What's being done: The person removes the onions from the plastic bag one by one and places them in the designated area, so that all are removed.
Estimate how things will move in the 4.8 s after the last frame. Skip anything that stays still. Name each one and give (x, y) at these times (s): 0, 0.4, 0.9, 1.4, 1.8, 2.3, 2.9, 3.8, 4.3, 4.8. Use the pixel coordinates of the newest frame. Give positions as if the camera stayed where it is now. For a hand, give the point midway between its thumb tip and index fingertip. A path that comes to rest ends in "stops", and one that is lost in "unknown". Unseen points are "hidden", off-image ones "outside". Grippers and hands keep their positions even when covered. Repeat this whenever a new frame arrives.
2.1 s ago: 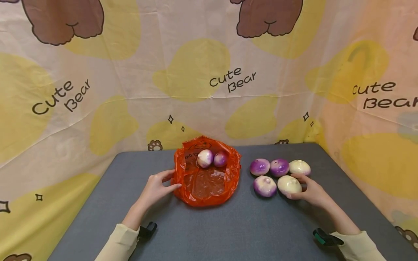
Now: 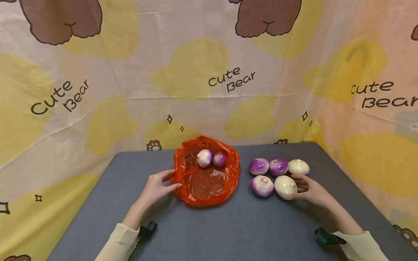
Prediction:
right hand: (288, 186) (294, 179) (283, 167) (260, 161) (242, 157) (220, 154) (204, 154) (201, 155) (201, 158) (198, 155)

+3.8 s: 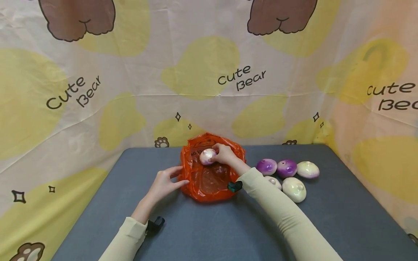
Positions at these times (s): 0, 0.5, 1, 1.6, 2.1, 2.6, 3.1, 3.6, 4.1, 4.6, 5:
white onion with purple tinge: (208, 157) (208, 157) (207, 158) (204, 158) (203, 159) (201, 160) (202, 161) (207, 160) (215, 161) (227, 163) (239, 166)
right hand: (208, 154) (208, 156) (205, 153) (202, 158) (201, 159) (200, 160) (200, 162) (206, 160) (215, 161) (226, 163) (239, 166)

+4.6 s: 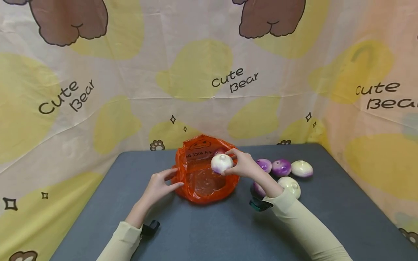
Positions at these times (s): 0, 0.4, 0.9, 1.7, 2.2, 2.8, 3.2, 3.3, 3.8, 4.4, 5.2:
white onion with purple tinge: (222, 164) (234, 166) (252, 167) (285, 167) (305, 173) (315, 184) (315, 188) stops
right hand: (221, 164) (234, 166) (253, 166) (285, 167) (306, 174) (317, 185) stops

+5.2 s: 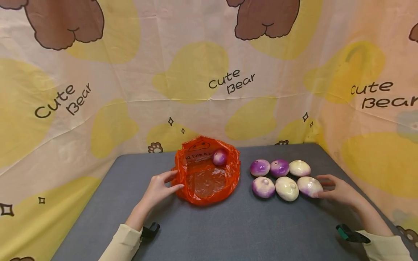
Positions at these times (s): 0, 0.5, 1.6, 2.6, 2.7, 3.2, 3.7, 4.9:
right hand: (315, 187) (309, 168) (245, 146) (211, 147) (210, 146) (212, 149) (214, 153) (210, 154)

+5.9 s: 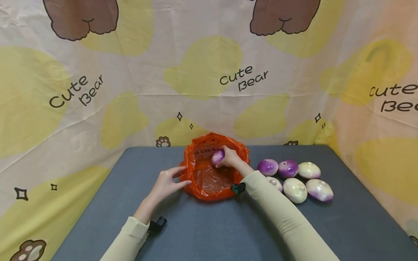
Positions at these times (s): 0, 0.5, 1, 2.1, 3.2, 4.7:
purple onion: (219, 158) (217, 158) (219, 157) (242, 158) (285, 160) (342, 175)
right hand: (215, 157) (213, 157) (214, 156) (238, 157) (282, 159) (340, 173)

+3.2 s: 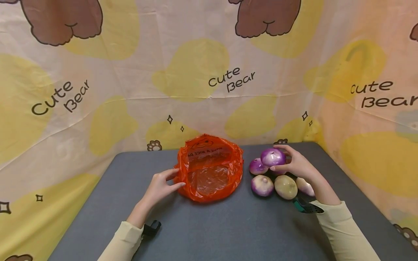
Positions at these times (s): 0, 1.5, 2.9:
purple onion: (274, 158) (329, 170) hidden
right hand: (271, 157) (326, 169) unknown

